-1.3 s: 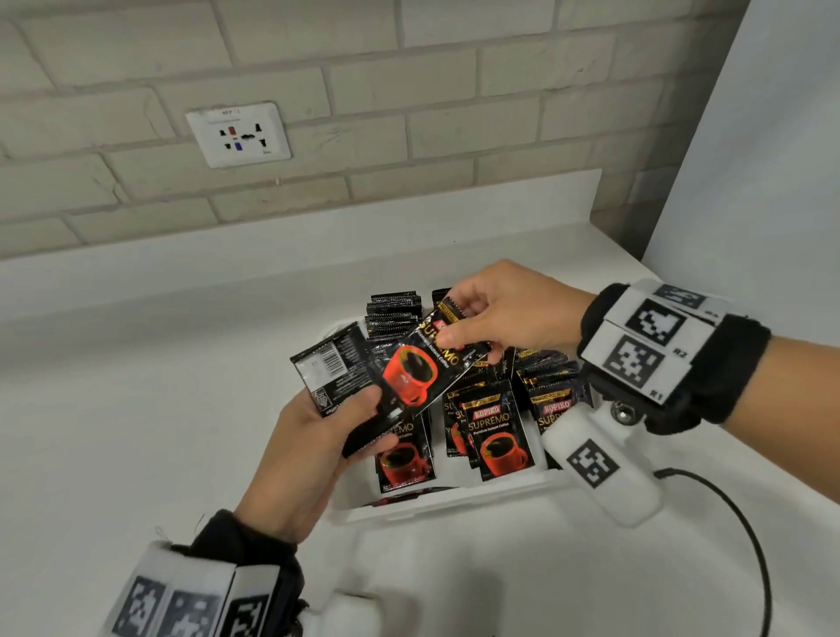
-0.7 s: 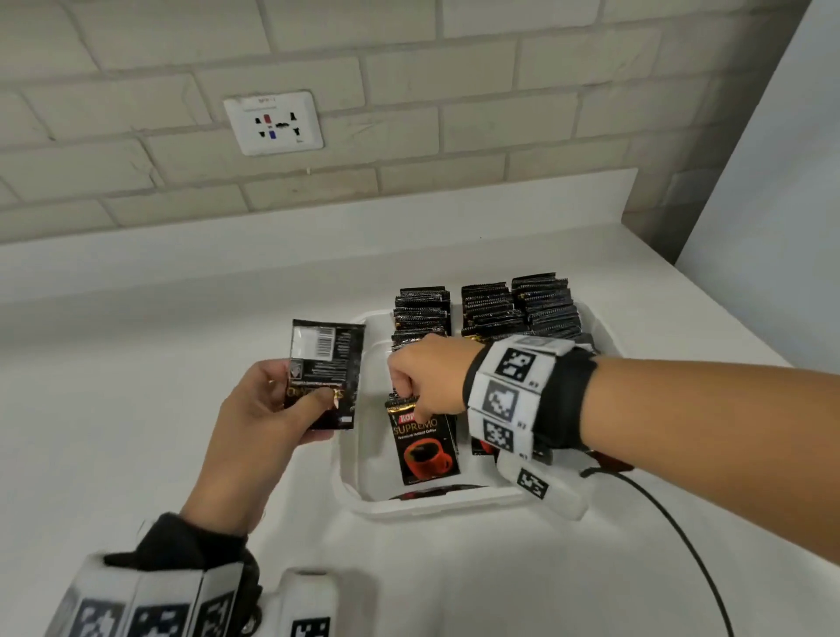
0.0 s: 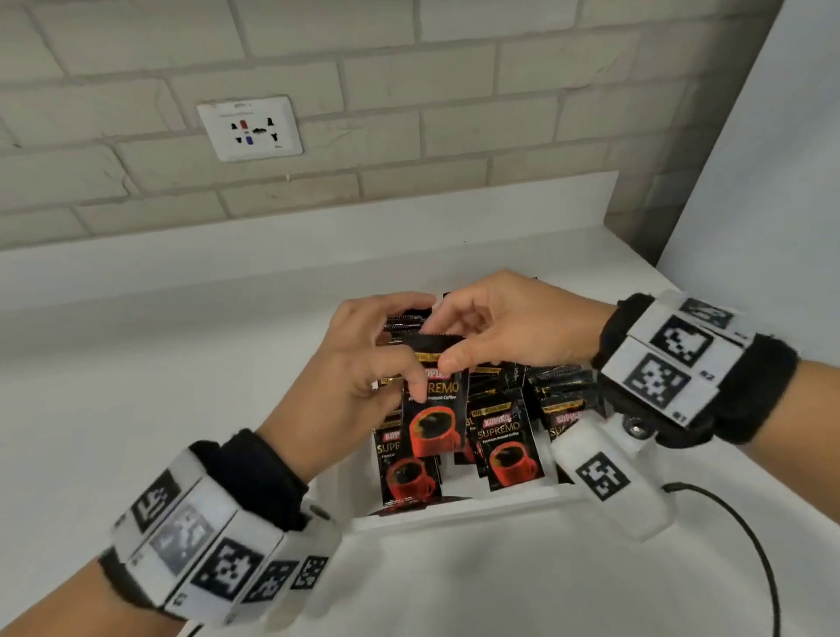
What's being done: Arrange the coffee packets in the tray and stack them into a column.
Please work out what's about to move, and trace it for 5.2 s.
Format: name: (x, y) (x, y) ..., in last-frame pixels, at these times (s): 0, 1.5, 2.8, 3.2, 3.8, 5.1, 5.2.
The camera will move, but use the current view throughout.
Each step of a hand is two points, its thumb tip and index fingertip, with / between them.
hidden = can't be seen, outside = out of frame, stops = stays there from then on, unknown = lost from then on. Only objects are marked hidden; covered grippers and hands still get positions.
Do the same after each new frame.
black Kopiko coffee packet: (434, 408) (394, 445) stops
row of black coffee packets: (407, 328) (407, 328) (393, 359) stops
left hand: (423, 382)/(440, 388) (347, 337)/(382, 342) (348, 296)/(402, 319) (354, 333)/(408, 342) (352, 350)/(411, 374) (407, 517)/(416, 493) (406, 520)/(420, 485)
right hand: (435, 368)/(424, 340) (433, 325)/(430, 305) (401, 268)/(409, 294) (376, 263)/(388, 294) (413, 295)/(398, 319) (435, 503)/(422, 486) (432, 512)/(419, 484)

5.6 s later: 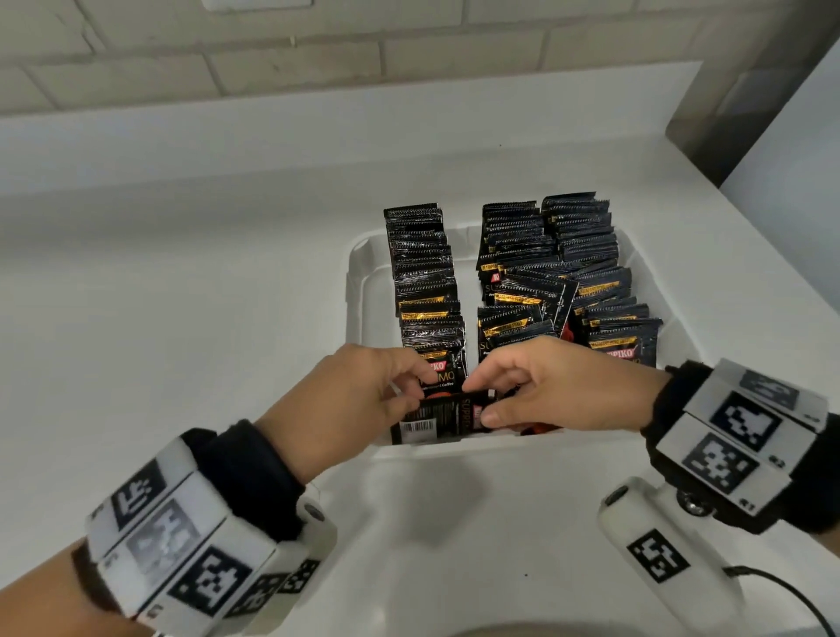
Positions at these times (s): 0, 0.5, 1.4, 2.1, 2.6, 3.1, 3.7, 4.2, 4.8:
black Kopiko coffee packet: (441, 419) (458, 403) (449, 361) (439, 360) (440, 359) (447, 363) (478, 363) stops
left hand: (419, 395)/(446, 380) (404, 393)/(440, 371) (390, 345)/(388, 338) (430, 409)/(449, 411) (443, 395)/(471, 389) (433, 405)/(467, 414) (508, 210)/(483, 233) (522, 183)/(486, 233) (520, 190)/(493, 235)
right hand: (472, 421)/(453, 391) (476, 363)/(468, 360) (450, 344)/(434, 343) (431, 344)/(416, 338) (556, 294)/(517, 281) (623, 320)/(604, 278) (585, 260)/(574, 239) (618, 207)/(603, 190) (586, 200)/(573, 207)

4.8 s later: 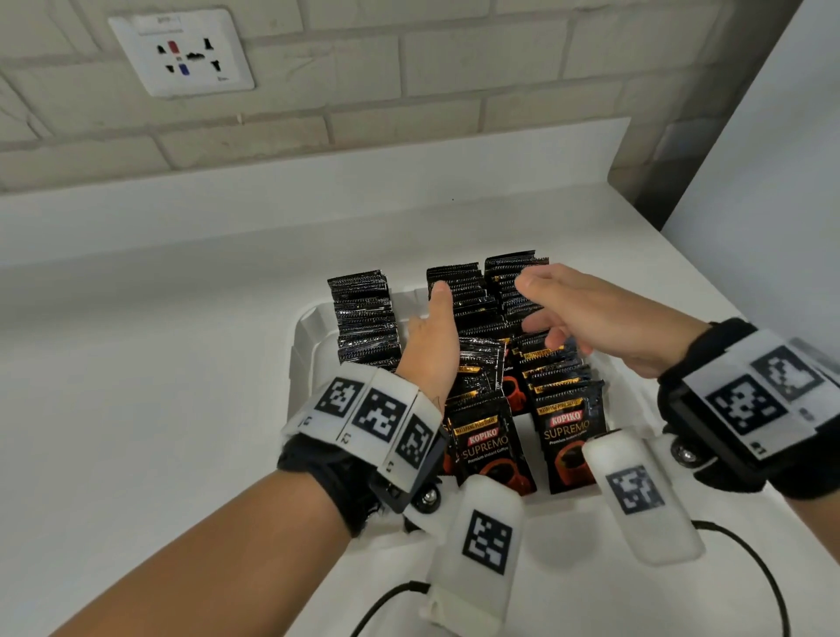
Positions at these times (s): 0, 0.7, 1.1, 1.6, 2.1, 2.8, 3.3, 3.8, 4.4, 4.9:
left hand: (450, 264)/(439, 297) (434, 240)/(465, 284) (428, 227)/(433, 266) (421, 236)/(436, 267) (433, 223)/(453, 267) (449, 256)/(470, 284) (463, 306)/(436, 261) (492, 444)/(470, 378) (486, 409)/(471, 373) (486, 399)/(485, 357)
right hand: (515, 270)/(509, 271) (481, 229)/(479, 239) (453, 223)/(465, 233) (439, 226)/(451, 244) (437, 223)/(457, 251) (424, 239)/(440, 261) (487, 333)/(467, 322) (486, 361)/(462, 326) (467, 359)/(474, 335) (501, 362)/(457, 332)

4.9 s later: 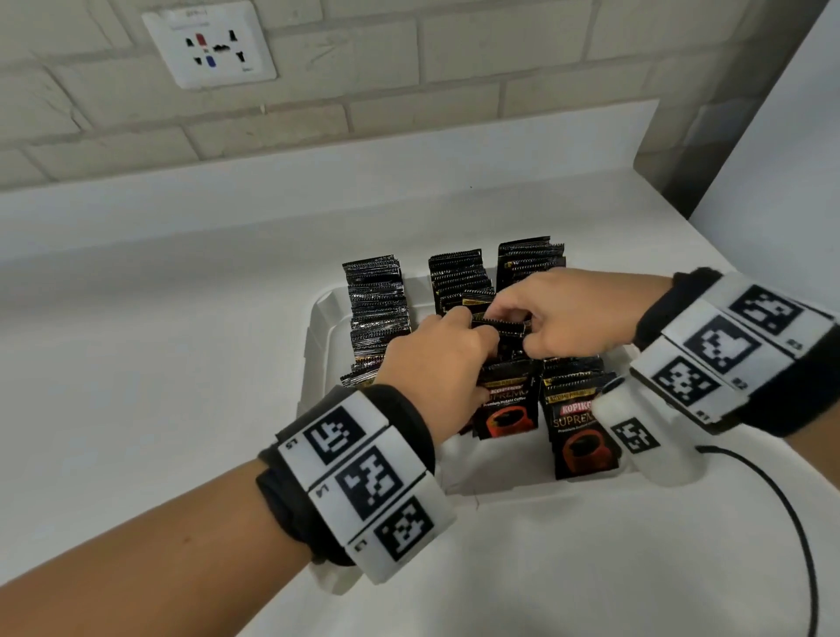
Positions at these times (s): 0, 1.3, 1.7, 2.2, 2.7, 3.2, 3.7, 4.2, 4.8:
row of black coffee packets: (493, 347) (478, 351) (479, 350) (486, 347) (483, 339) (482, 336) (477, 334) (477, 330) (469, 324)
left hand: (493, 381)/(494, 340) (447, 384)/(453, 346) (470, 385)/(454, 316) (483, 383)/(477, 299) (462, 365)/(468, 303) (461, 371)/(463, 310) (454, 367)/(444, 309) (458, 362)/(436, 288) (462, 348)/(409, 262)
right hand: (509, 345)/(467, 316) (492, 384)/(488, 343) (485, 389)/(484, 338) (474, 381)/(481, 336) (503, 306)/(491, 281) (488, 297)/(486, 287) (464, 300)/(464, 295) (480, 244)/(484, 252) (458, 220)/(462, 256)

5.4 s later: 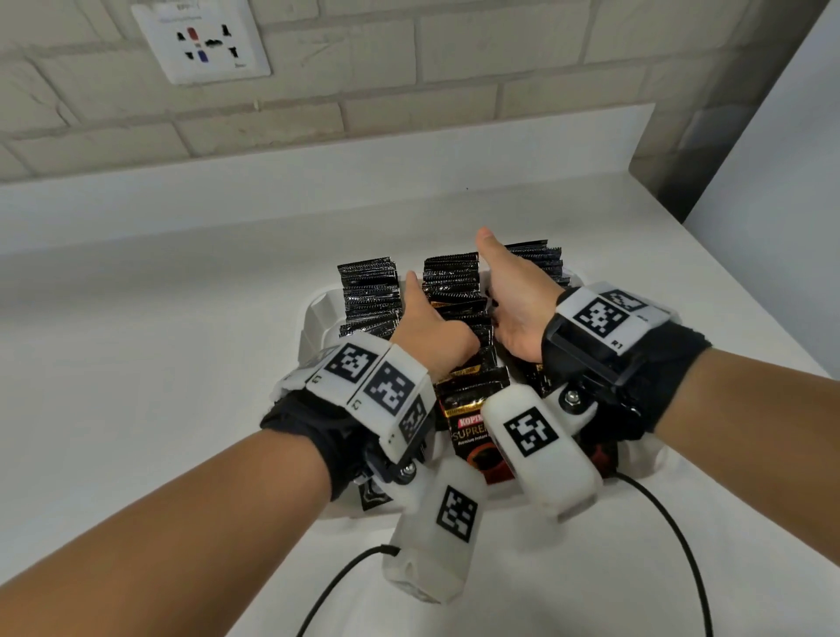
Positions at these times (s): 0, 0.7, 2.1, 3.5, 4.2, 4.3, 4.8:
row of black coffee packets: (370, 302) (370, 302) (368, 342) stops
row of black coffee packets: (470, 328) (467, 338) (454, 342) (448, 335) (454, 338) stops
left hand: (462, 349)/(407, 268) (456, 282)/(410, 263) (374, 416)/(357, 345) (440, 391)/(424, 316) (494, 355)/(448, 301) (490, 351)/(443, 302) (420, 427)/(433, 399)
right hand: (469, 220)/(448, 256) (474, 216)/(473, 248) (454, 474)/(490, 500) (517, 357)/(496, 331) (472, 310)/(463, 307) (473, 304)/(464, 307) (490, 407)/(472, 422)

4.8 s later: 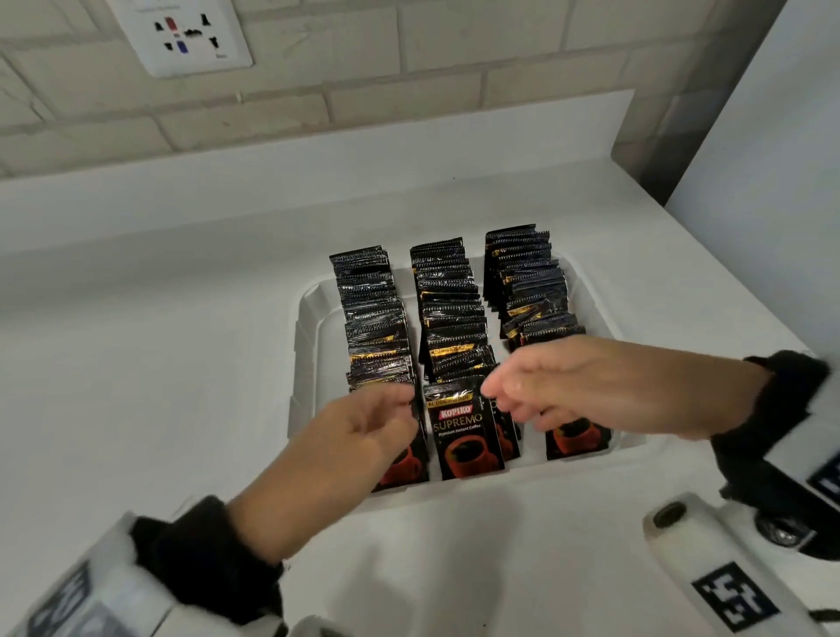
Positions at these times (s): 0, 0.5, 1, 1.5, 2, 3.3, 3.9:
row of black coffee packets: (451, 319) (451, 321) (452, 319) (465, 334) (467, 329) (456, 318) (470, 279)
row of black coffee packets: (533, 297) (533, 297) (533, 297) (533, 297) (533, 297) (533, 297) (569, 301)
left hand: (420, 408)/(431, 380) (473, 438)/(474, 416) (474, 431)/(484, 403) (465, 287)/(438, 269) (451, 273)/(405, 275) (446, 200)/(416, 231) (549, 255)/(512, 276)
right hand: (488, 383)/(471, 400) (493, 387)/(467, 383) (484, 398)/(460, 383) (464, 303)/(451, 290) (452, 246)/(458, 261) (492, 163)/(489, 189) (620, 232)/(586, 267)

